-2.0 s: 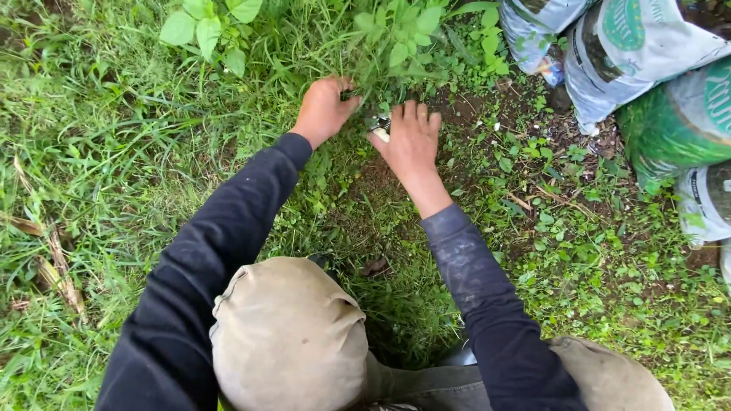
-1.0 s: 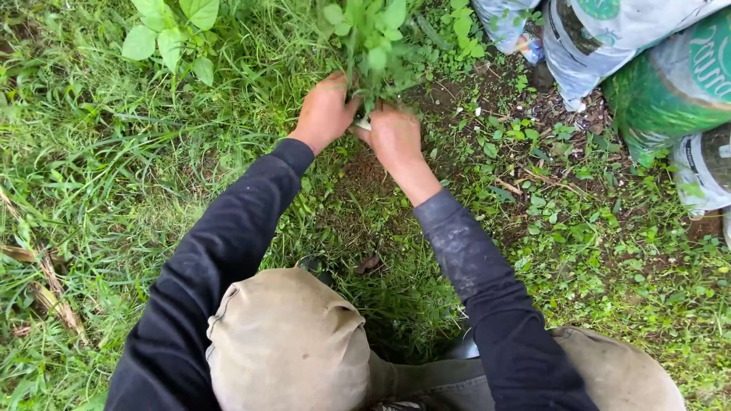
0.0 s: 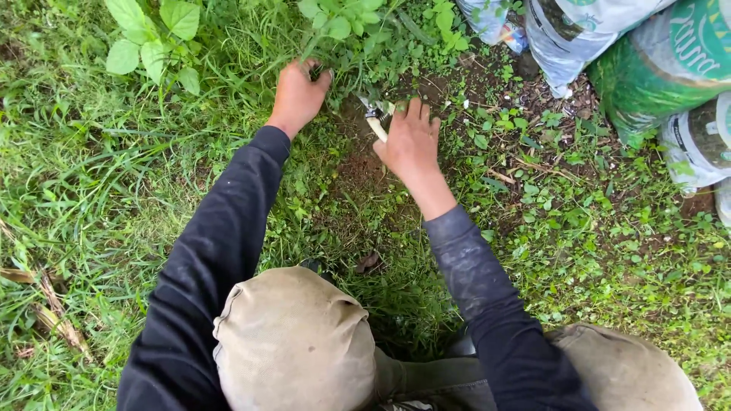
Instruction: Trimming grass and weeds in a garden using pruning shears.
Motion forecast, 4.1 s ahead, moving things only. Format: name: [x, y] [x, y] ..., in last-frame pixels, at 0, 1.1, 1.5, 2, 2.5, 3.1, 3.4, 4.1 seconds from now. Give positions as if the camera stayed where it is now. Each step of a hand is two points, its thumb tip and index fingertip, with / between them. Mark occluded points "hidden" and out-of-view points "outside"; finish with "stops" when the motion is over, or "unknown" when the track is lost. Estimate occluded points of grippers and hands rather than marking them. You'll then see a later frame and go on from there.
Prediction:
white-handled pruning shears: [378, 116] [373, 120] [383, 96] [503, 87] [562, 103] [521, 59] [528, 65] [540, 77]
handful of grass and weeds: [315, 71] [318, 61] [337, 47] [387, 32] [326, 193] hidden hidden hidden
left hand: [328, 72]/[321, 62] [333, 62]/[323, 65] [348, 59]/[340, 56] [394, 83]/[369, 21] [300, 239]/[313, 232] [413, 108]/[434, 44] [374, 129]/[386, 84] [355, 150]/[362, 104]
right hand: [381, 147]/[405, 107] [390, 99]/[360, 123] [400, 80]/[370, 102] [538, 86]/[487, 83] [582, 90]/[552, 112] [522, 90]/[542, 55] [508, 74]/[557, 41] [526, 87]/[569, 68]

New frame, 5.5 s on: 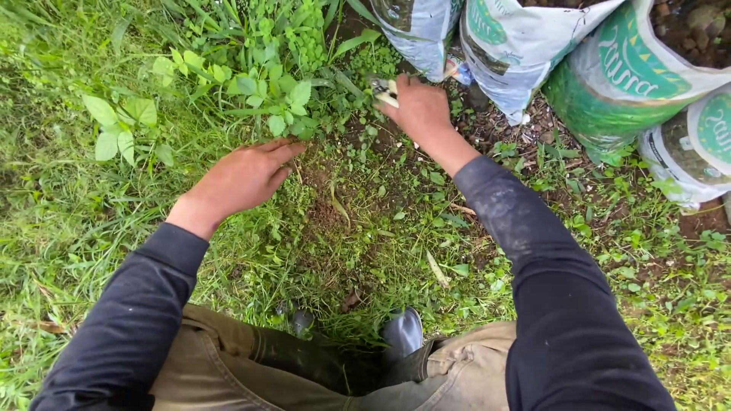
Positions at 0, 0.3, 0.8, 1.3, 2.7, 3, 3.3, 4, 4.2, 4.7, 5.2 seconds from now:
white-handled pruning shears: [386, 92] [356, 153] [349, 207] [387, 108] [380, 157] [373, 125] [360, 117] [352, 116] [357, 187] [420, 89] [406, 96]
left hand: [287, 168]/[305, 143] [283, 170]/[300, 145] [286, 172]/[301, 153] [272, 192]/[283, 168] [272, 195]/[283, 170] [272, 197]/[282, 173] [271, 196]/[282, 172] [266, 193]/[277, 168] [277, 184]/[289, 164] [365, 78]/[355, 40] [344, 182]/[357, 169]
right hand: [377, 109]/[410, 82] [361, 171]/[375, 140] [344, 221]/[358, 208] [382, 128]/[405, 81] [376, 157]/[403, 181] [375, 97]/[380, 150] [359, 92]/[363, 130] [351, 95]/[358, 132] [342, 173]/[380, 196] [423, 86]/[429, 114] [409, 91]/[415, 119]

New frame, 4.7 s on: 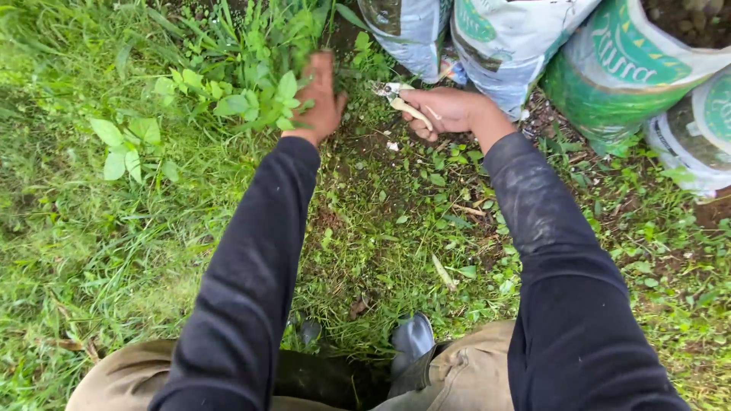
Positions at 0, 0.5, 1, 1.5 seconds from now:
white-handled pruning shears: [399, 97] [386, 105] [389, 104] [393, 104]
left hand: [344, 90]/[331, 54] [331, 193]/[344, 179] [298, 112]/[290, 106] [317, 113]/[291, 80]
right hand: [401, 94]/[410, 121] [387, 100]/[396, 126] [385, 101]/[390, 127] [388, 94]/[392, 120]

